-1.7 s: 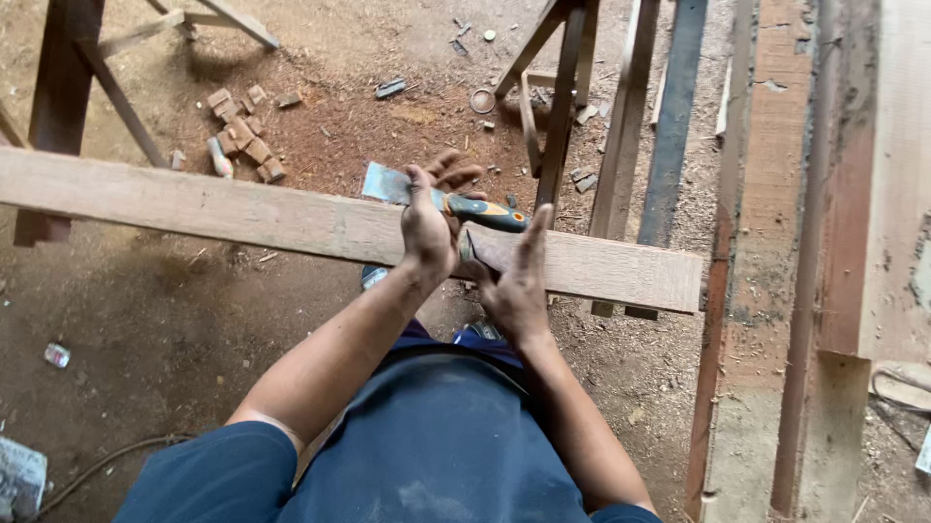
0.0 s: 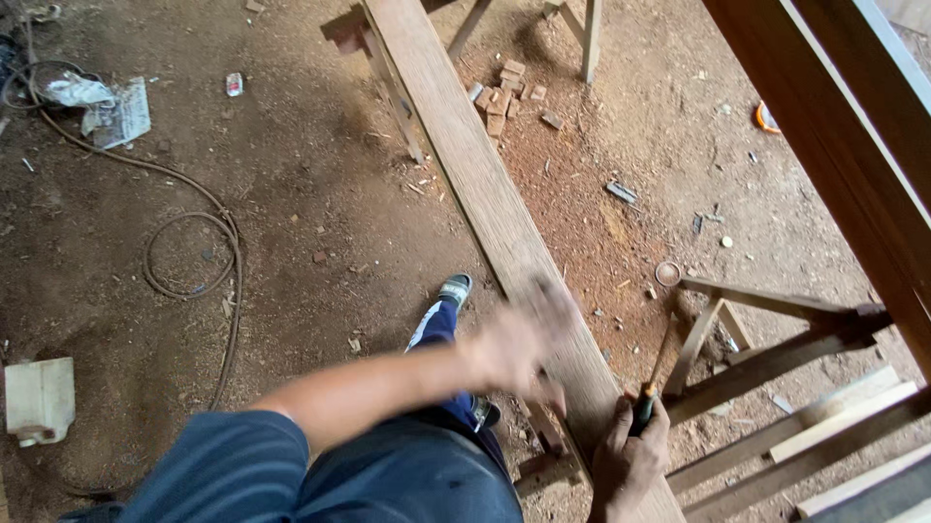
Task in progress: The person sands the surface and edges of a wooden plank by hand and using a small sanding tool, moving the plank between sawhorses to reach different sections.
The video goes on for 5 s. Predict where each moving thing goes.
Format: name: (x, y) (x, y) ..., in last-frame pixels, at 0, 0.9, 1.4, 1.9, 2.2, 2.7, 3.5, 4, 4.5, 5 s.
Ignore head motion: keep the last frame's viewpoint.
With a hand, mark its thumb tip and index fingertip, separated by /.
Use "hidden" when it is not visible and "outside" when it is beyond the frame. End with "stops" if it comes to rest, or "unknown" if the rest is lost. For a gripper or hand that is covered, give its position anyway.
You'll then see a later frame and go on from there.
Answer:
pale smooth wooden plank: (541, 298) (519, 274) (524, 271) (522, 267) (525, 261) (526, 273) (533, 260) (572, 293) (596, 408) (604, 432)
putty knife with black and orange handle: (650, 389) (583, 282) (599, 296) (597, 289) (604, 285) (601, 299) (607, 295) (607, 262) (745, 522) outside
folded brown sandpaper: (545, 302) (442, 127) (427, 76) (429, 84) (420, 72) (409, 77) (438, 43) (468, 90) (517, 207) (592, 417)
left hand: (555, 391)/(569, 298) (491, 195)/(477, 138) (487, 131)/(465, 80) (482, 150)/(454, 97) (473, 120)/(440, 75) (463, 121)/(423, 83) (450, 39)/(453, 40) (478, 114)/(486, 130) (540, 235)/(539, 240) (577, 400)/(583, 422)
right hand: (624, 406)/(647, 403) (508, 318)/(570, 295) (518, 317)/(583, 305) (520, 313)/(584, 297) (522, 313)/(588, 296) (522, 321)/(587, 306) (558, 309)/(585, 312) (558, 277)/(586, 279) (671, 493)/(697, 509) outside

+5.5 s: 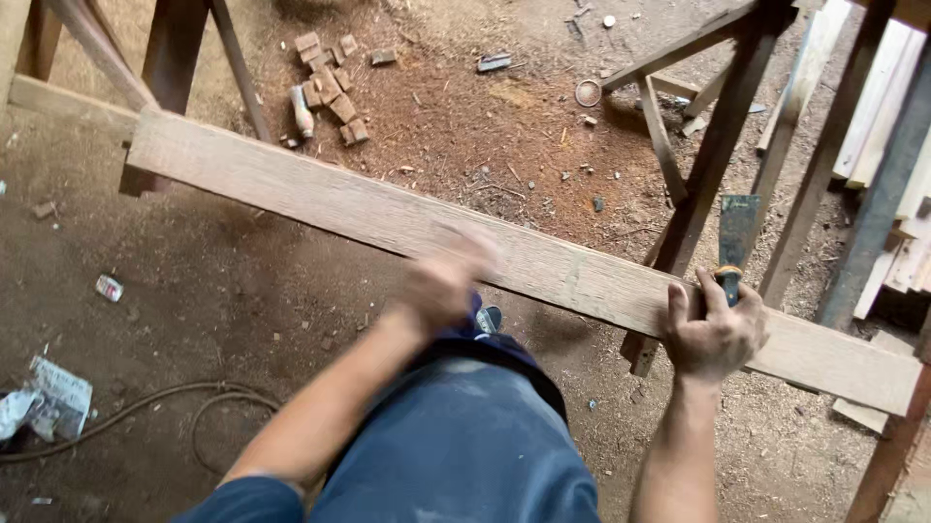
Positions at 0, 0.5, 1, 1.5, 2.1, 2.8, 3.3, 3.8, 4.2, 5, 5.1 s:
pale smooth wooden plank: (531, 266) (559, 268) (539, 272) (610, 303) (675, 315) (691, 347) (695, 348) (635, 298) (537, 292) (388, 315) (340, 306)
putty knife with black and orange handle: (732, 259) (724, 255) (857, 299) (860, 320) (872, 327) outside (913, 455) (794, 364) (830, 388) (760, 329) (744, 316)
folded brown sandpaper: (465, 247) (501, 254) (487, 266) (591, 265) (657, 331) (852, 415) (802, 422) (762, 389) (770, 399) (710, 344) (697, 332)
left hand: (453, 253)/(460, 262) (511, 261)/(525, 262) (519, 266)/(506, 247) (626, 272)/(625, 261) (657, 340)/(679, 335) (843, 437)/(863, 411) (771, 434)/(801, 434) (605, 362)/(664, 291) (520, 314)/(593, 267) (457, 334)/(466, 251) (415, 322)/(410, 222)
right hand: (683, 286)/(709, 281) (677, 285)/(699, 280) (811, 327)/(828, 314) (817, 345)/(831, 334) (845, 361)/(829, 341) outside (870, 480)/(855, 438) (765, 393)/(770, 381) (767, 382)/(770, 373) (713, 330)/(721, 320) (693, 314)/(704, 302)

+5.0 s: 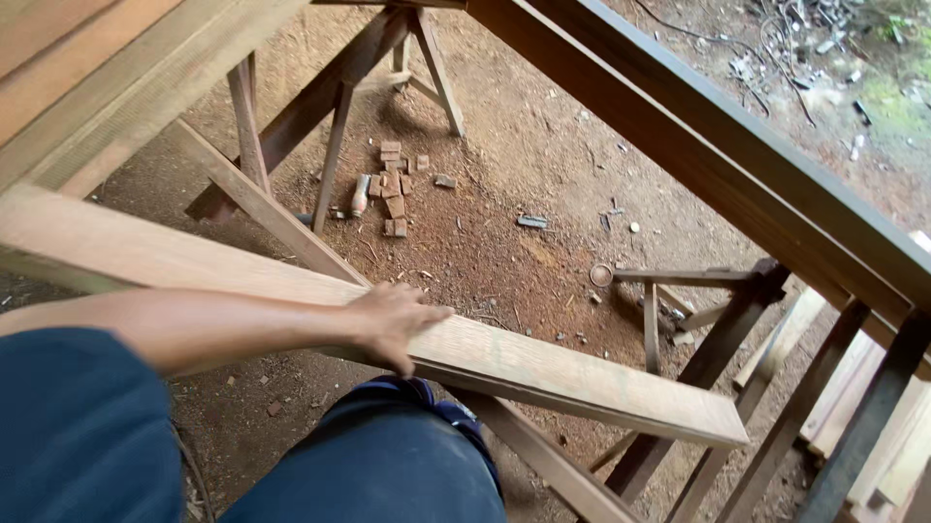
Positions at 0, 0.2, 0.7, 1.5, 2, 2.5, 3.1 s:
pale smooth wooden plank: (371, 323) (341, 291) (244, 93) (281, 20) (261, 20) outside hidden
putty knife with black and orange handle: (674, 497) (663, 479) (613, 382) (548, 357) (541, 360) (423, 246) (521, 440)
folded brown sandpaper: (627, 497) (618, 480) (570, 399) (516, 373) (506, 376) (398, 279) (411, 296)
left hand: (410, 380)/(449, 312) (380, 350)/(418, 264) (317, 150)/(315, 75) (354, 63)/(394, 42) (349, 63)/(372, 32) (410, 269)/(427, 279) (439, 272)/(449, 280)
right hand: (633, 484)/(642, 479) (620, 460)/(631, 453) (568, 390)/(579, 388) (504, 367)/(517, 373) (503, 366)/(512, 381) (387, 279)/(405, 271) (492, 442)/(506, 418)

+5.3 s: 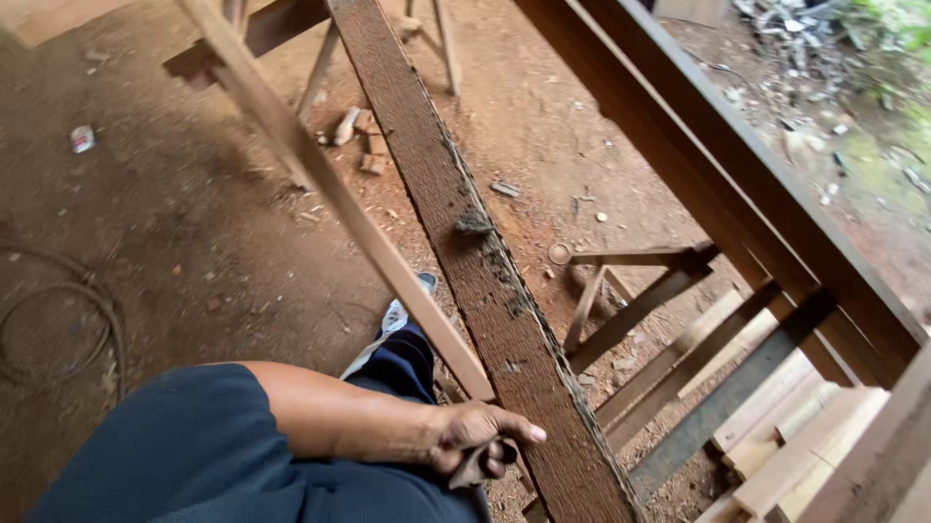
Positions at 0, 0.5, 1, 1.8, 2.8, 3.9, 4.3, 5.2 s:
reddish plank with cement residue: (502, 320) (450, 349) (472, 378) (520, 378) (519, 392) (518, 318) (565, 351) (602, 363)
folded brown sandpaper: (477, 463) (413, 470) (430, 476) (405, 382) (389, 382) (466, 378) (498, 376) (530, 405)
left hand: (537, 431)/(518, 435) (472, 417)/(451, 428) (491, 433)/(471, 443) (450, 345)/(434, 347) (438, 345)/(418, 345) (488, 341)/(490, 332) (525, 330)/(472, 288) (576, 366)/(498, 311)

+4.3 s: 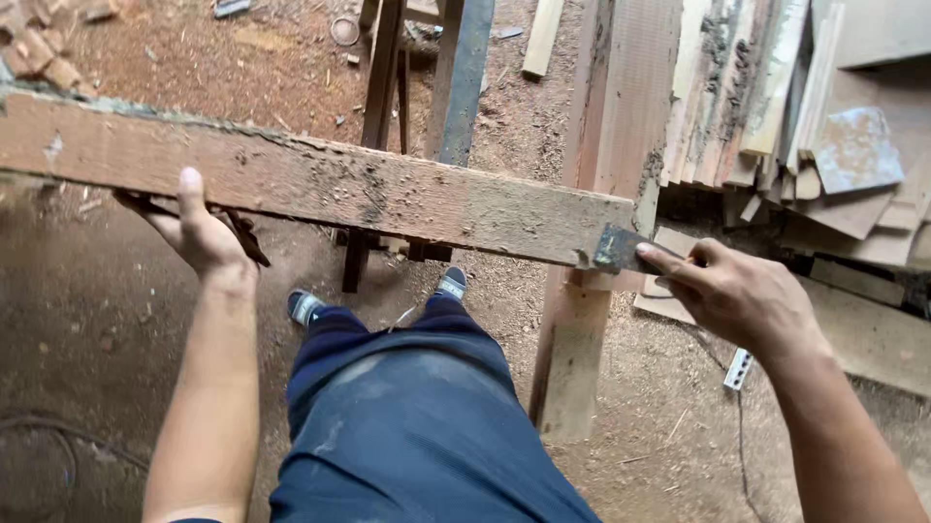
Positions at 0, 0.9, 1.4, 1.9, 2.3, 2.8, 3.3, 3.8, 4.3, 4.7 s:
reddish plank with cement residue: (233, 167) (240, 156) (268, 168) (246, 161) (234, 167) (249, 170) (230, 177) (197, 146) (180, 139) (171, 123)
putty knife with black and orange handle: (647, 256) (583, 192) (684, 252) (540, 196) (424, 175) (611, 276) (418, 245) (575, 227) (332, 128) (480, 176)
folded brown sandpaper: (240, 235) (272, 241) (270, 240) (275, 239) (245, 221) (279, 237) (274, 251) (159, 234) (144, 214) (130, 201)
left hand: (191, 177)/(117, 176) (245, 175)/(159, 179) (250, 177)/(153, 171) (248, 180)/(158, 173) (263, 186)/(184, 181) (250, 190)/(174, 180) (242, 202)/(162, 195) (59, 160)/(70, 178) (91, 134)/(107, 156) (86, 130)/(103, 165)
right hand: (667, 277)/(637, 251) (604, 222)/(568, 200) (692, 280)/(661, 251) (554, 206)/(507, 193) (439, 183)/(393, 167) (627, 301)/(593, 260) (432, 259)/(391, 226) (574, 259)/(560, 216) (341, 148)/(304, 112) (474, 199)/(459, 163)

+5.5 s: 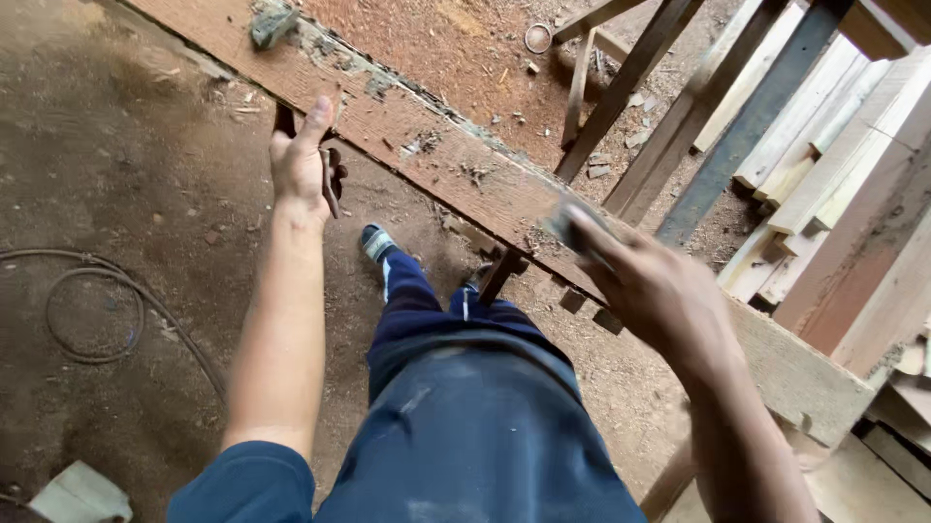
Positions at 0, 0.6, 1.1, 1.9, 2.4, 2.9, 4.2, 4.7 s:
reddish plank with cement residue: (393, 131) (385, 135) (379, 131) (369, 106) (334, 91) (318, 99) (331, 142) (330, 152)
putty knife with black and orange handle: (585, 235) (526, 224) (593, 290) (432, 149) (568, 222) (446, 118) (554, 172) (549, 153)
folded brown sandpaper: (330, 182) (317, 184) (321, 184) (318, 178) outside (132, 57) (136, 57) (133, 71)
left hand: (329, 94)/(312, 105) (306, 106)/(275, 103) (310, 103)/(316, 126) (258, 94)/(287, 114) outside outside/(131, 10) outside outside
right hand: (583, 262)/(569, 224) (524, 244)/(510, 200) (600, 316)/(584, 277) (448, 174)/(410, 120) (548, 246)/(569, 199) (431, 133)/(427, 92) (529, 176)/(513, 150) (523, 163)/(503, 137)

